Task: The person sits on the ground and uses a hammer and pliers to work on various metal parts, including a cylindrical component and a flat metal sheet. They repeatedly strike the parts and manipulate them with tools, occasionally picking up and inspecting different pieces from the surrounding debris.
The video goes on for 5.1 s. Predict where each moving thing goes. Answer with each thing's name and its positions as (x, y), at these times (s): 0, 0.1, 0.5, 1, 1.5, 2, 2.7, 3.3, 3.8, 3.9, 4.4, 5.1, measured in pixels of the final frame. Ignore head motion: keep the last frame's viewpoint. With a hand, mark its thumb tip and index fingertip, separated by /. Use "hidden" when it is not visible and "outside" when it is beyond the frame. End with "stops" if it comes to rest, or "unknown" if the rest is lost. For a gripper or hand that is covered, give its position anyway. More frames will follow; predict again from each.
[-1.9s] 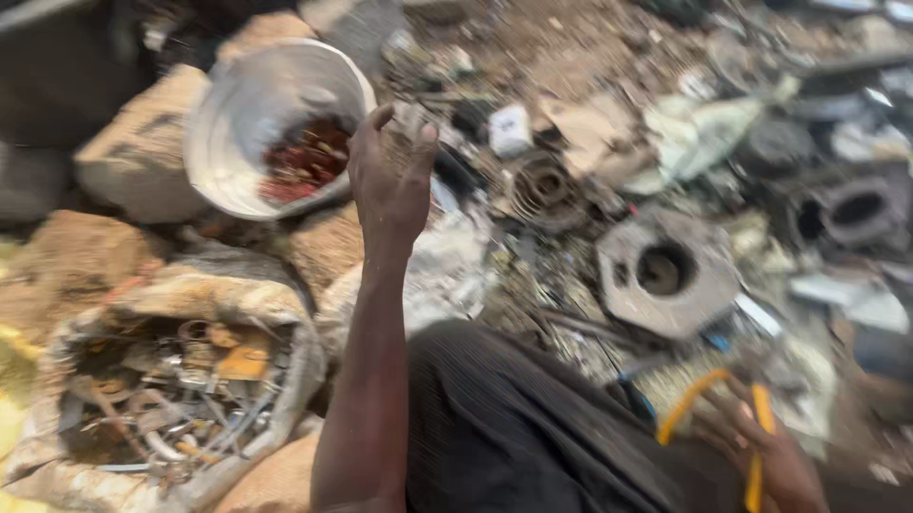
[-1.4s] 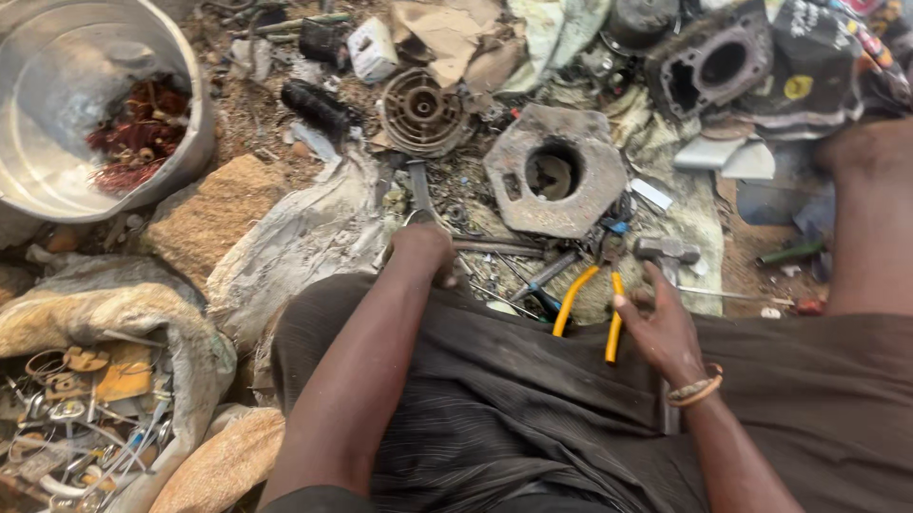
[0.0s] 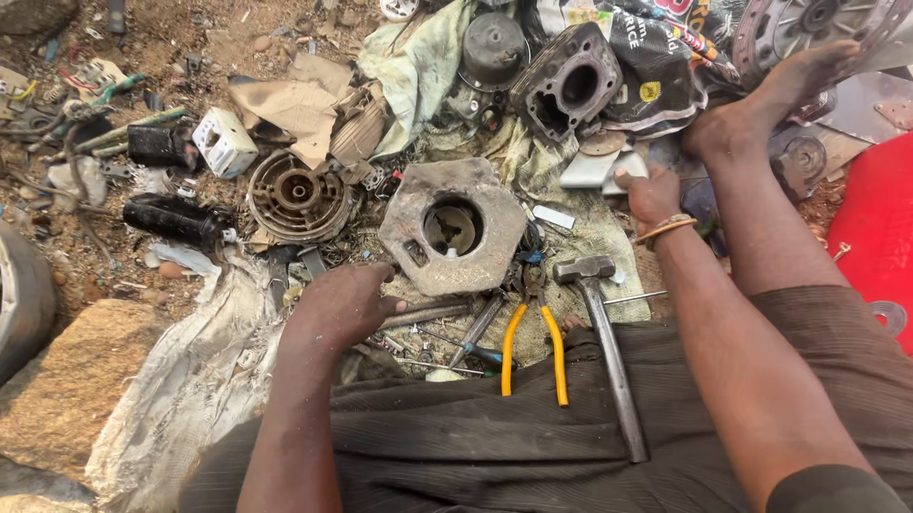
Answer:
grey metal fan with rusty hub: (603, 164) (608, 176) (582, 231) (543, 256) (521, 266) (477, 287) (503, 306) (492, 310) (484, 307) (485, 310) (490, 293) (515, 284)
left hand: (404, 304)/(386, 281) (409, 299)/(392, 275) (557, 332)/(516, 237) (508, 305)/(500, 244) (493, 323)/(502, 297) (445, 264)/(437, 243) (506, 318)/(465, 240) (450, 260)/(444, 248) (478, 278)/(481, 270) (481, 277)/(488, 279) (461, 273)/(463, 255) (486, 323)/(485, 288)
right hand: (621, 170)/(641, 156) (623, 184)/(629, 172) (622, 251)/(616, 227) (566, 289)/(571, 238) (541, 313)/(554, 249) (533, 309)/(552, 251) (517, 335)/(517, 269) (533, 329)/(516, 302) (516, 341)/(534, 275) (526, 329)/(539, 275) (532, 292)/(526, 278) (514, 349)/(515, 285)

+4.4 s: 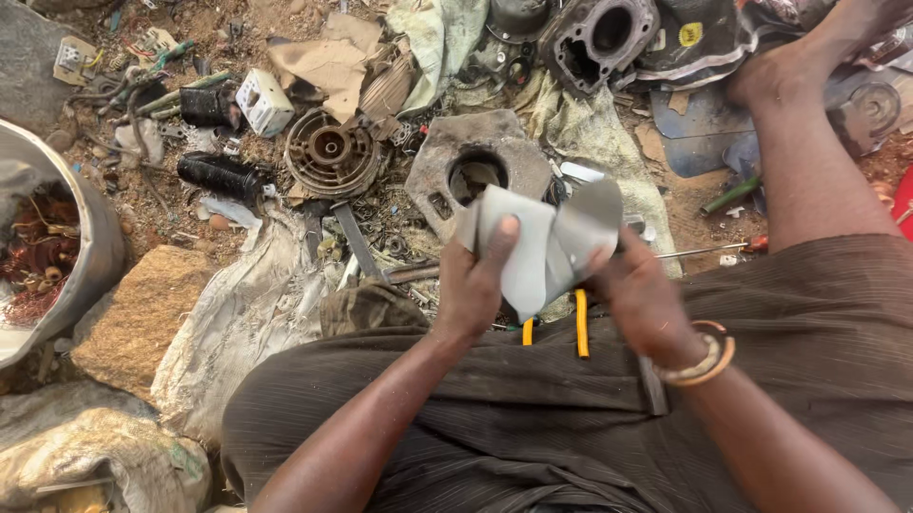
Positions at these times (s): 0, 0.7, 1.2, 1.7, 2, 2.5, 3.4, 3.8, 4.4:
grey metal fan with rusty hub: (545, 245) (571, 235) (535, 287) (585, 256) (575, 248) (572, 250) (562, 247) (516, 288) (548, 258)
left hand: (518, 227)/(516, 213) (538, 277)/(539, 243) (468, 195)/(472, 213) (546, 243)/(537, 238) (533, 231)/(543, 224) (519, 253)/(528, 225) (426, 208)/(432, 190) (482, 286)/(503, 234) (525, 226)/(527, 259)
right hand: (583, 248)/(576, 237) (564, 301)/(565, 244) (582, 354)/(548, 289) (562, 310)/(604, 233) (624, 261)/(643, 224) (617, 269)/(684, 190) (608, 335)/(585, 320) (608, 405)/(593, 399) (635, 273)/(638, 263)

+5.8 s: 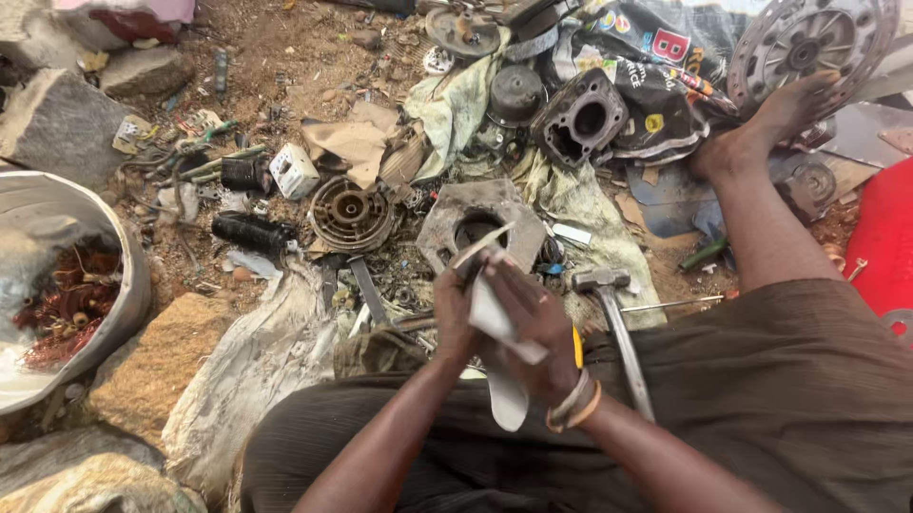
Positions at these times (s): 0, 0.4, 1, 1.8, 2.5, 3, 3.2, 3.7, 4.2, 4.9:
grey metal fan with rusty hub: (496, 306) (502, 287) (508, 276) (510, 272) (518, 282) (523, 273) (525, 257) (536, 283) (521, 278) (509, 269)
grey metal fan blade: hidden hidden hidden hidden hidden hidden hidden (583, 251) (564, 251) (381, 328)
left hand: (486, 253)/(496, 253) (482, 241)/(492, 239) (497, 248)/(501, 242) (499, 237)/(502, 227) (507, 236)/(508, 222) (504, 240)/(507, 229) (512, 238)/(511, 223) (525, 274)/(531, 250) (511, 259)/(518, 237) (498, 234)/(490, 201)
right hand: (526, 293)/(514, 257) (559, 270)/(551, 252) (550, 270)/(549, 246) (545, 262)/(551, 255) (570, 275)/(571, 272) (578, 266)/(568, 267) (616, 235)/(606, 234) (632, 236)/(616, 228) (630, 227)/(612, 230) (542, 281)/(522, 276)

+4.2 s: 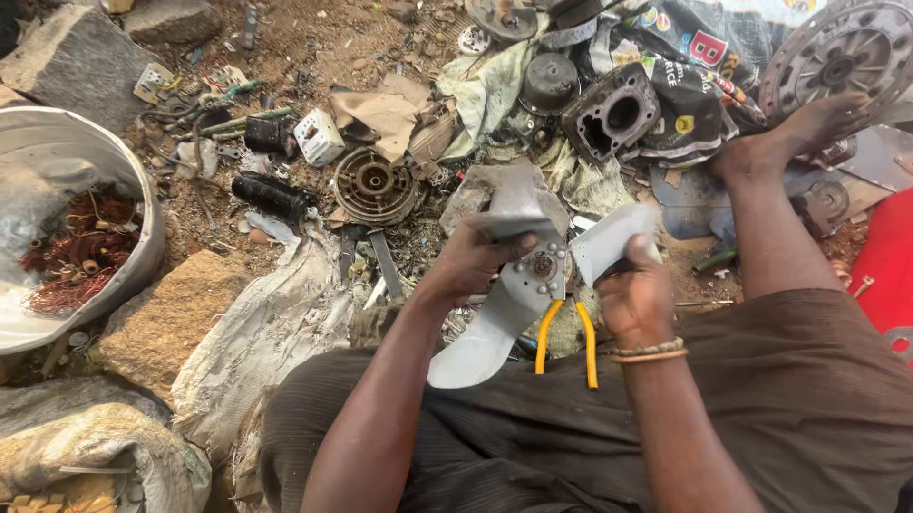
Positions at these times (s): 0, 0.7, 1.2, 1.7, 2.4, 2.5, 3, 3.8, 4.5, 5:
grey metal fan with rusty hub: (539, 268) (532, 258) (525, 309) (551, 369) (555, 284) (557, 286) (568, 275) (574, 264) (596, 260) (604, 262)
grey metal fan blade: (613, 239) (441, 294) stops
left hand: (534, 248)/(543, 228) (526, 223)/(519, 190) (472, 201)/(540, 207) (538, 249)/(561, 281) (527, 273)/(546, 228) (517, 261)/(522, 235) (530, 289)/(535, 220) (529, 263)/(524, 229) (500, 234)/(506, 233) (561, 291)/(565, 242)
right hand: (650, 228)/(632, 230) (564, 272)/(542, 266) (528, 324)/(522, 321) (565, 329)/(546, 353) (561, 280)/(565, 256) (557, 281)/(563, 255) (566, 260)/(575, 229) (585, 258)/(595, 224) (608, 277)/(592, 241) (597, 248)/(613, 224)

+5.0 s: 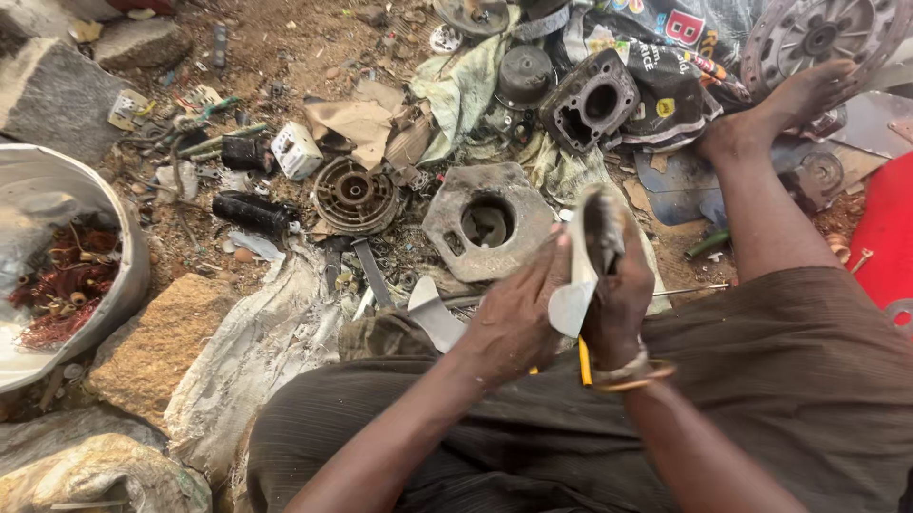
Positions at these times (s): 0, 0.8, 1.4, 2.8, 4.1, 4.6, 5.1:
grey metal fan with rusty hub: (591, 249) (589, 304) (577, 276) (560, 242) (576, 285) (579, 246) (579, 292)
grey metal fan blade: hidden hidden hidden (442, 210) (425, 211) (431, 317) (431, 317)
left hand: (550, 281)/(550, 232) (549, 276)/(555, 258) (564, 310)/(520, 199) (477, 230)/(488, 244) (423, 209)/(420, 203) (566, 308)/(539, 284) (524, 303)/(532, 302)
right hand: (583, 236)/(598, 211) (574, 276)/(571, 249) (565, 316)/(571, 289) (593, 307)/(579, 292) (602, 295)/(603, 276) (580, 290)/(583, 268) (624, 271)/(633, 240)

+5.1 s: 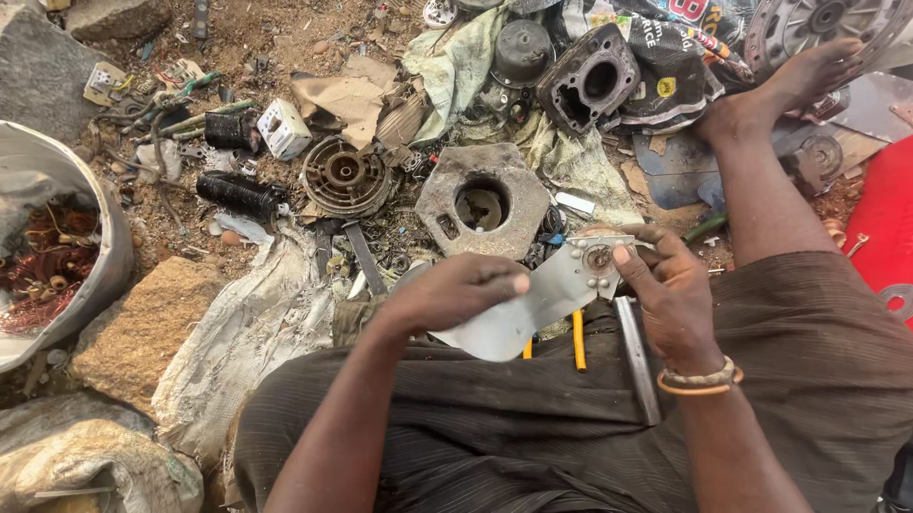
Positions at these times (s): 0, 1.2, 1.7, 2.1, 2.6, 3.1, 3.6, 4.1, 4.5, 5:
grey metal fan with rusty hub: (571, 274) (539, 250) (564, 281) (586, 291) (543, 275) (555, 280) (600, 299) (562, 284) (608, 291) (597, 297)
left hand: (516, 284)/(523, 284) (507, 249)/(512, 222) (568, 321)/(556, 233) (544, 295)/(545, 236) (490, 200)/(489, 241) (513, 241)/(509, 218) (579, 301)/(571, 243) (510, 244)/(509, 224) (577, 287)/(570, 239) (565, 289)/(567, 253)
right hand: (617, 252)/(627, 220) (579, 271)/(560, 259) (586, 283)/(569, 259) (572, 289)/(560, 271) (589, 315)/(555, 266) (618, 275)/(561, 255) (597, 279)/(571, 262) (624, 312)/(575, 268) (628, 288)/(585, 268) (590, 298)/(571, 265)

